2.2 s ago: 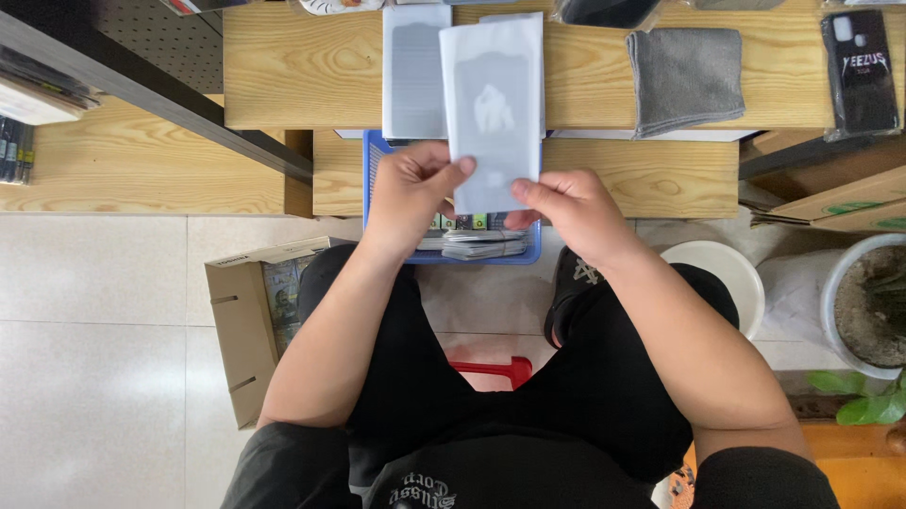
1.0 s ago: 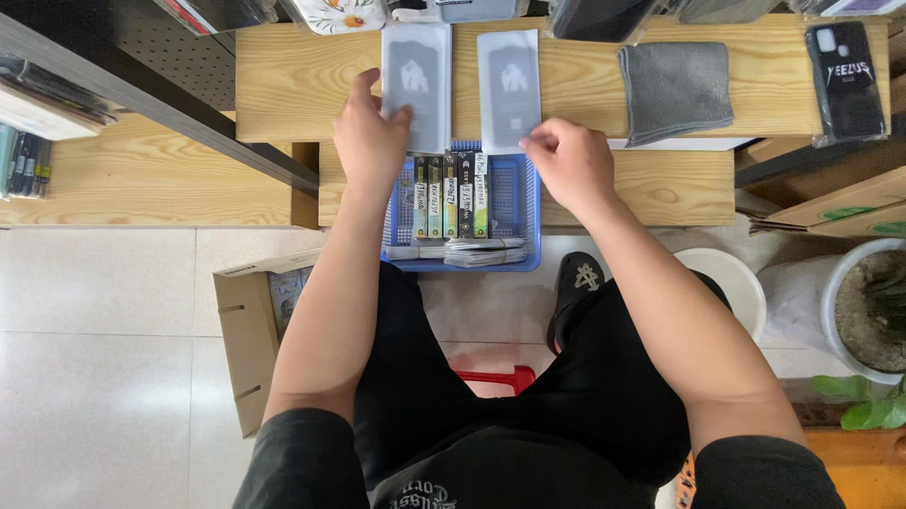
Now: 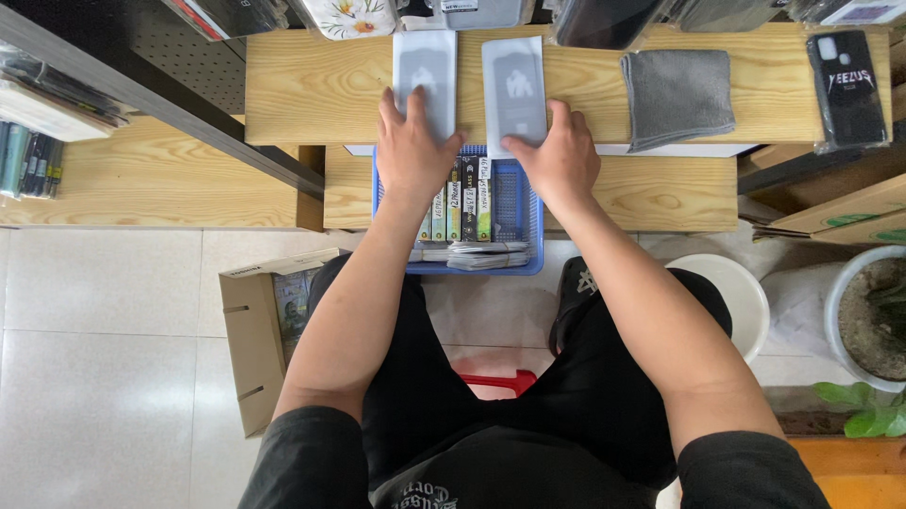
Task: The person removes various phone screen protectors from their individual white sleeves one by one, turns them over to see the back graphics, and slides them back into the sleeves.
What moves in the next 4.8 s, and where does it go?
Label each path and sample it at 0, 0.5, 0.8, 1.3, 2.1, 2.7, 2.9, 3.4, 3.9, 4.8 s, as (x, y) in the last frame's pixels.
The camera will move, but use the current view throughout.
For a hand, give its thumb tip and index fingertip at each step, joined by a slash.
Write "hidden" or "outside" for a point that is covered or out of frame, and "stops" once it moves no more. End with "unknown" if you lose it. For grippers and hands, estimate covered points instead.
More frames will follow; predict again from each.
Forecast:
white translucent sleeve: (514, 98) (516, 96) (509, 112) (459, 196) (467, 226) (526, 295) (527, 301) (513, 298) (484, 279) (453, 245)
black screen protector with gorilla graphic: hidden hidden hidden hidden (463, 149) (555, 219) (596, 196) (567, 206) (509, 272) (479, 237)
left hand: (464, 133)/(419, 92) (478, 158)/(450, 107) (484, 156)/(452, 114) (439, 164)/(522, 161) (461, 189)/(506, 191) (529, 267)/(580, 271) (531, 279)/(582, 284) (498, 216)/(578, 247) (486, 206)/(556, 242) (442, 173)/(506, 178)
right hand: (504, 140)/(548, 111) (521, 136)/(541, 123) (530, 138)/(523, 150) (484, 247)/(484, 267) (491, 267)/(488, 257) (590, 198)/(533, 162) (669, 137)/(613, 122) (650, 133)/(592, 123) (566, 178)/(522, 167) (490, 263)/(471, 194)

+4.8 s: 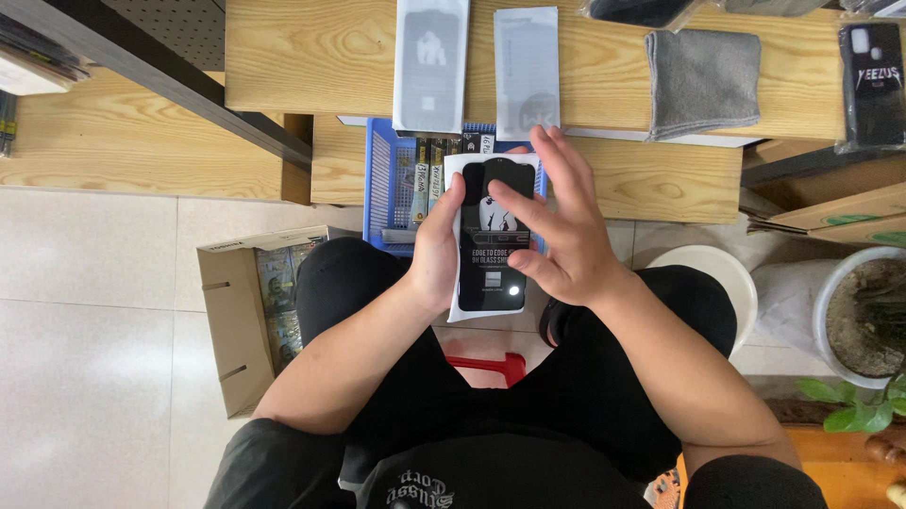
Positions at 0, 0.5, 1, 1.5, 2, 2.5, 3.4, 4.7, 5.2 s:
white translucent sleeve: (466, 243) (423, 211) (449, 236) (466, 247) (431, 215) (472, 246) (479, 248) (420, 197) (415, 198)
black screen protector with gorilla graphic: (495, 236) (451, 203) (481, 228) (500, 253) (466, 215) (495, 248) (505, 251) (432, 186) (431, 182)
left hand: (458, 163)/(529, 171) (392, 138)/(483, 148) (441, 163)/(513, 172) (475, 188)/(536, 196) (415, 140)/(505, 156) (474, 178)/(535, 188) (477, 188)/(541, 197) (373, 130)/(461, 121) (363, 135)/(392, 86)
right hand: (509, 267)/(490, 188) (460, 345)/(428, 283) (493, 303)/(459, 240) (545, 251)/(536, 160) (463, 357)/(424, 306) (491, 300)/(459, 235) (534, 248)/(523, 161) (508, 321)/(480, 237) (496, 345)/(449, 274)

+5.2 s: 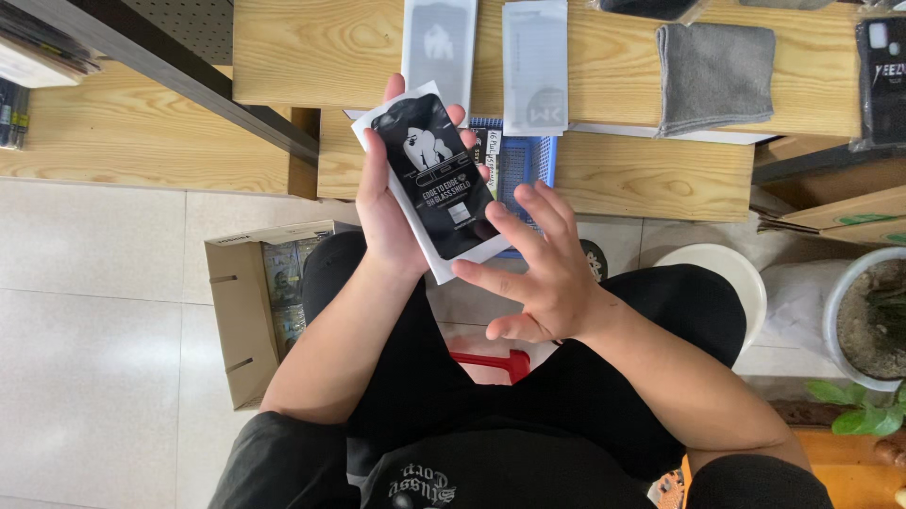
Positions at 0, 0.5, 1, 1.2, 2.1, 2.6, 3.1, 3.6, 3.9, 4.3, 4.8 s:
white translucent sleeve: (420, 192) (418, 195) (419, 195) (418, 198) (480, 231) (504, 236) (499, 224) (500, 212) (505, 211) (472, 211) (469, 210)
black screen protector with gorilla graphic: (436, 177) (429, 177) (430, 177) (439, 178) (503, 222) (517, 227) (518, 224) (522, 212) (529, 212) (575, 214) (600, 212)
left hand: (369, 129)/(398, 79) (357, 131)/(393, 80) (356, 134)/(392, 82) (372, 135)/(397, 90) (482, 191)/(513, 144) (546, 232)/(545, 154) (544, 220)/(522, 138) (549, 226)/(507, 136) (549, 230)/(507, 144) (478, 194)/(486, 124) (470, 191)/(482, 125)
right hand: (500, 340)/(454, 269) (530, 308)/(493, 236) (530, 305)/(500, 230) (518, 316)/(482, 243) (531, 295)/(486, 232) (558, 268)/(525, 195) (571, 183)/(567, 157) (562, 173)/(553, 208) (535, 217)/(514, 164) (642, 169)/(547, 144) (679, 188)/(557, 189)

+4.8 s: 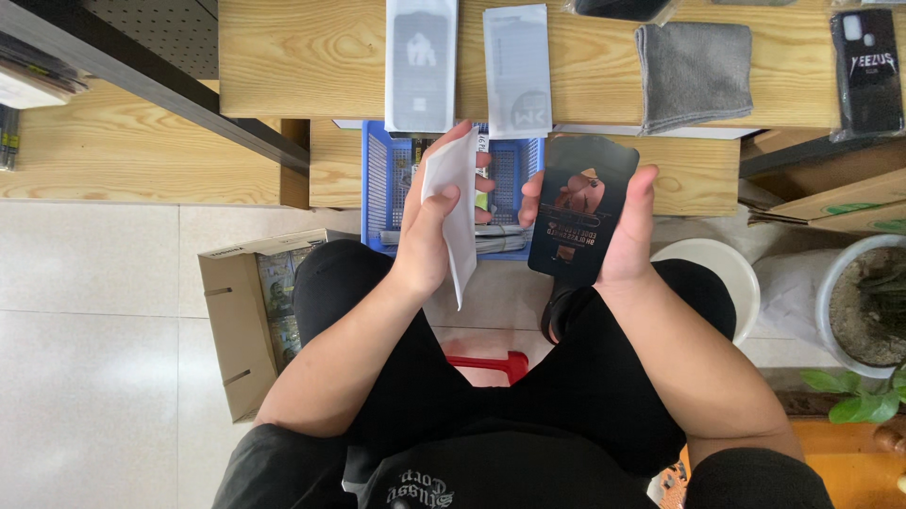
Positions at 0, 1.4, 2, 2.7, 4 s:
white translucent sleeve: (454, 212) (464, 219) (486, 216) (495, 218) (513, 212)
black screen protector with gorilla graphic: (582, 209) (577, 211) (585, 226) (586, 222) (584, 175)
left hand: (454, 194)/(463, 129) (462, 186)/(479, 138) (470, 179)/(488, 206) (498, 194)/(502, 191) (508, 212)/(521, 197)
right hand: (657, 183)/(539, 188) (645, 173)/(537, 166) (658, 190)/(549, 158) (653, 179)/(541, 159) (624, 166)/(641, 128)

